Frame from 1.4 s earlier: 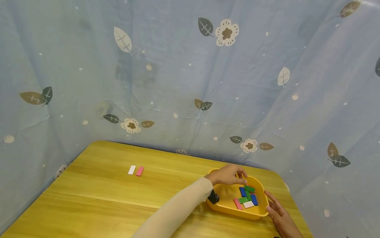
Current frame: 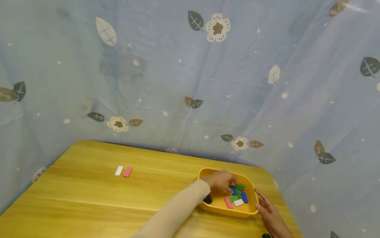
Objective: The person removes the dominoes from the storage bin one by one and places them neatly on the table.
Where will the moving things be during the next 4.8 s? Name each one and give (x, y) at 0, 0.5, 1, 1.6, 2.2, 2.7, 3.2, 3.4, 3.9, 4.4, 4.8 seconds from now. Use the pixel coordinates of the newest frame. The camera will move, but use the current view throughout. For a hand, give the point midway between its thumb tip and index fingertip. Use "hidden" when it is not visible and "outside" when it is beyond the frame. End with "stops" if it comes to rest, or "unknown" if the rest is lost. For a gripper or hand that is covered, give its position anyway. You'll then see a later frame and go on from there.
blue domino: (233, 190) (233, 190) (232, 190) (232, 191) (234, 189) (235, 181) (227, 175) (223, 174) (205, 170) (187, 168) (174, 168)
left hand: (233, 190) (229, 193) (229, 191) (229, 192) (231, 190) (231, 182) (224, 177) (220, 175) (203, 171) (184, 169) (172, 169)

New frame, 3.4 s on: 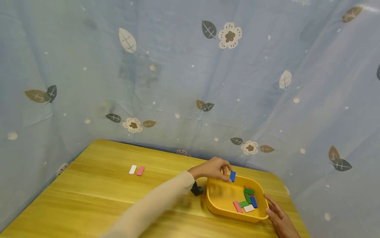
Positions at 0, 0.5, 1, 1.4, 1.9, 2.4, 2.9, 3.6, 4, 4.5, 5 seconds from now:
blue domino: (233, 177) (215, 171) (198, 168) (186, 167) (173, 168) (161, 169) (153, 171) (149, 172) stops
left hand: (230, 178) (213, 173) (195, 170) (183, 169) (170, 170) (158, 170) (149, 172) (145, 174) (144, 174) (151, 168) (175, 164)

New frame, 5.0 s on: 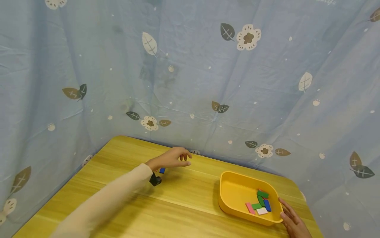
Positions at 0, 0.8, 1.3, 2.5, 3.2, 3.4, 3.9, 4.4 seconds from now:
pink domino: (251, 208) (251, 208) (251, 208) (251, 205) (249, 202) (249, 202) (251, 200) (251, 191)
left hand: (190, 162) (231, 177) (249, 189) (250, 203) (249, 204) (247, 203) (249, 202) (250, 192)

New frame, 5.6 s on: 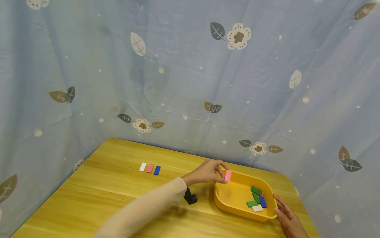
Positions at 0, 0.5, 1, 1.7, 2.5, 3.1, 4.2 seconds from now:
pink domino: (228, 176) (217, 171) (207, 169) (190, 168) (172, 169) (165, 169) hidden
left hand: (226, 177) (215, 172) (205, 171) (188, 169) (170, 169) (164, 170) (167, 164)

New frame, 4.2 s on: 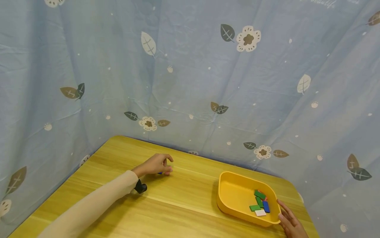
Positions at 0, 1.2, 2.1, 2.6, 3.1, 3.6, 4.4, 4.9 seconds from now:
left hand: (171, 166) (222, 161) (258, 181) (260, 186) (259, 191) (260, 193) (259, 204) (254, 206)

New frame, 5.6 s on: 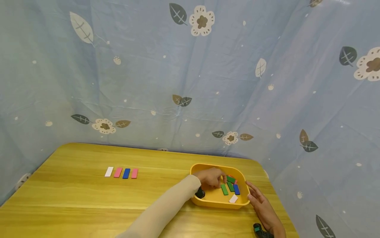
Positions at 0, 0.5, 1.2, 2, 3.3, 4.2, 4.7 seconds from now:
light green domino: (224, 190) (225, 190) (225, 188) (227, 178) (200, 164) (176, 163) (168, 165)
left hand: (221, 187) (222, 191) (223, 189) (224, 179) (198, 166) (174, 165) (166, 166)

